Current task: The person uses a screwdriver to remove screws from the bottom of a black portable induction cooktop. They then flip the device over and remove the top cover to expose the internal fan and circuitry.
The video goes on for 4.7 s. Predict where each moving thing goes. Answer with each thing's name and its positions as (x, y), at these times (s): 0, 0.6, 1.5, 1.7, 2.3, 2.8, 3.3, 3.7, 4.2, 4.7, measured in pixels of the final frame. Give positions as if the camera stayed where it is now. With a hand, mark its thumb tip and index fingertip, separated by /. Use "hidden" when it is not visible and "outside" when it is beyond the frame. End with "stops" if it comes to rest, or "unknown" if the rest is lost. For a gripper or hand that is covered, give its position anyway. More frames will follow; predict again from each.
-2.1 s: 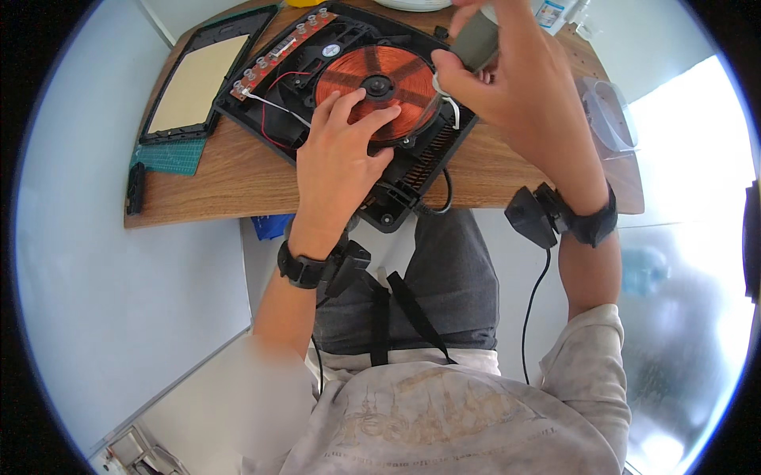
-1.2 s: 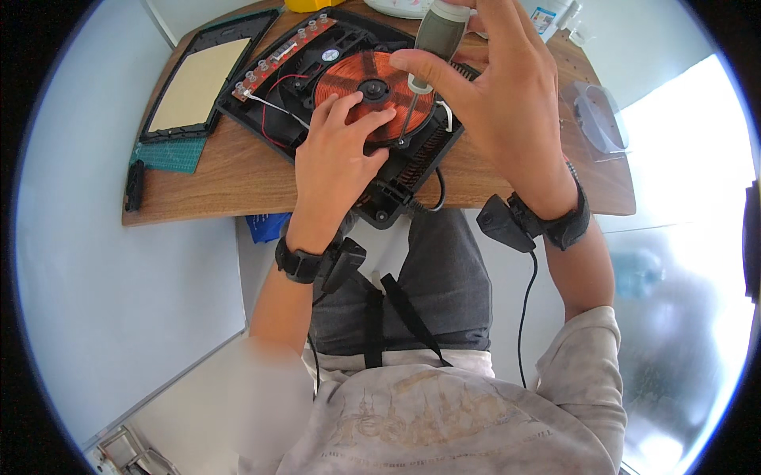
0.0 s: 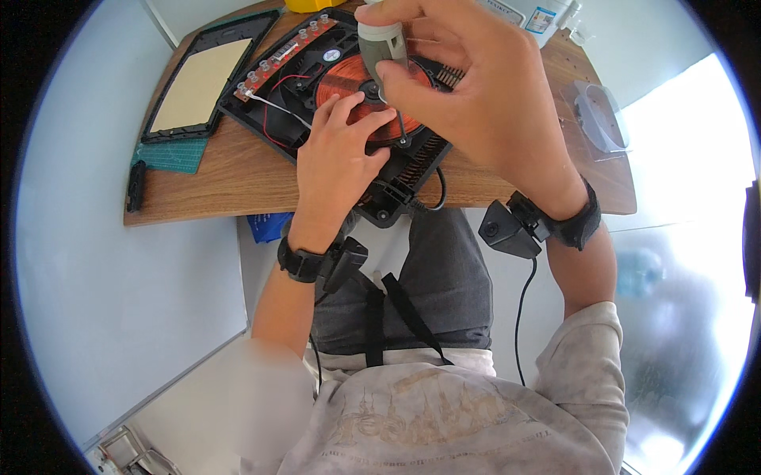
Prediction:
gray-handled screwdriver: (383, 62) (405, 73) (467, 92) (452, 89) (427, 101) (465, 109) (488, 107) (516, 111) (546, 164) (515, 169)
left hand: (377, 151)/(386, 115) (379, 151)/(386, 114) (378, 150)/(389, 110) (378, 150)/(389, 110) (379, 151)/(388, 111) (379, 150)/(388, 111) (379, 150)/(388, 111) (379, 151)/(388, 114) (380, 151)/(386, 111) (394, 153)/(384, 112)
right hand: (383, 72)/(385, 17) (402, 88)/(417, 47) (494, 82)/(491, 36) (484, 78)/(477, 29) (454, 85)/(447, 45) (456, 114)/(473, 59) (494, 104)/(531, 57) (526, 110)/(571, 76) (543, 174)/(579, 189) (515, 181)/(535, 177)

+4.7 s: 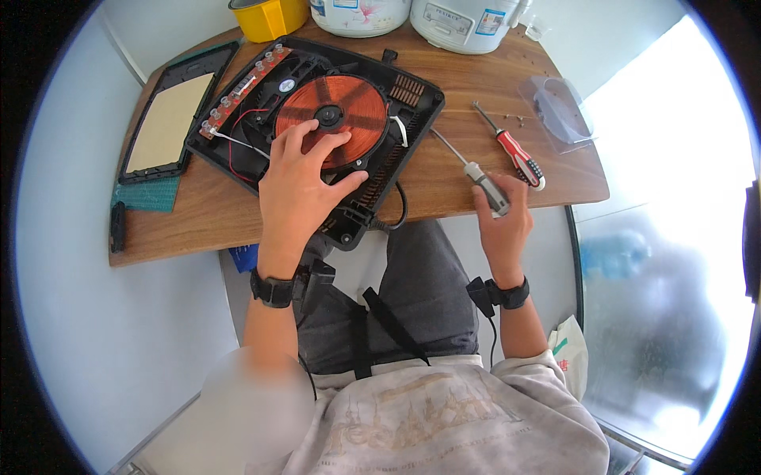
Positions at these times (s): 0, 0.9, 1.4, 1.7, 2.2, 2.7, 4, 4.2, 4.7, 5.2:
stars-and-stripes screwdriver: (509, 145) (513, 146) (524, 112) (516, 127) (455, 165) (551, 188) (550, 215) (528, 184) (416, 124) (395, 121)
left hand: (354, 176)/(340, 137) (359, 175)/(343, 136) (359, 173)/(343, 138) (361, 173)/(342, 136) (369, 175)/(358, 142) (434, 153)/(417, 150) (312, 160)/(320, 145) (323, 173)/(332, 156) (332, 180)/(352, 156) (336, 181)/(355, 160)
right hand: (478, 186)/(498, 179) (526, 170)/(539, 156) (568, 120)/(559, 118) (565, 136)/(547, 132) (520, 162)/(498, 158) (589, 208)/(572, 198) (591, 225)/(580, 209) (584, 187)/(574, 162) (447, 101)/(467, 80) (426, 89)/(439, 60)

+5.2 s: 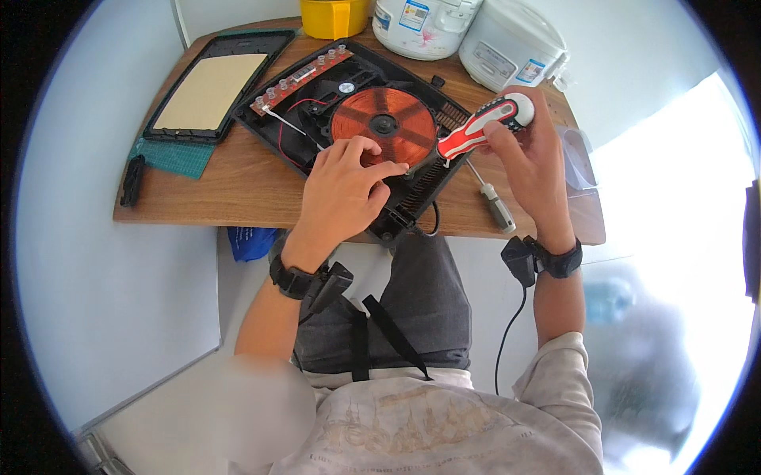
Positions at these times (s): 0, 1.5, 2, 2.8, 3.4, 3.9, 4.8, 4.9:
stars-and-stripes screwdriver: (461, 141) (439, 130) (436, 131) (433, 133) (430, 132) (431, 131) (431, 140) (434, 139)
left hand: (377, 184)/(399, 168) (384, 182)/(399, 165) (384, 183)/(397, 166) (385, 178)/(405, 152) stops
right hand: (486, 121)/(498, 100) (454, 105)/(462, 61) (459, 105)/(462, 65) (450, 121)/(466, 68) (429, 133)/(447, 72) (439, 123)/(454, 70) (450, 114)/(462, 74) (449, 113)/(462, 77)

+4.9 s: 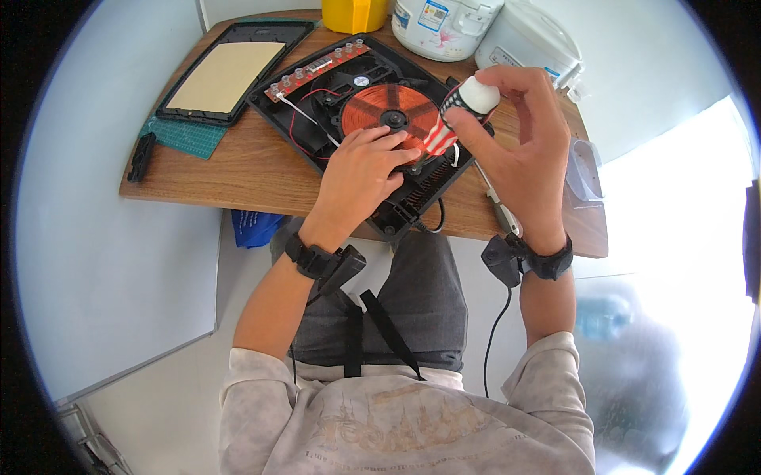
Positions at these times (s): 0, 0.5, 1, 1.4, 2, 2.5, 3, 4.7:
right hand: (461, 111)/(475, 77) (462, 103)/(474, 70) (461, 107)/(473, 68) (461, 106)/(477, 65) (454, 111)/(466, 69) (455, 113)/(466, 63) (448, 118)/(463, 69) (468, 107)/(479, 64)

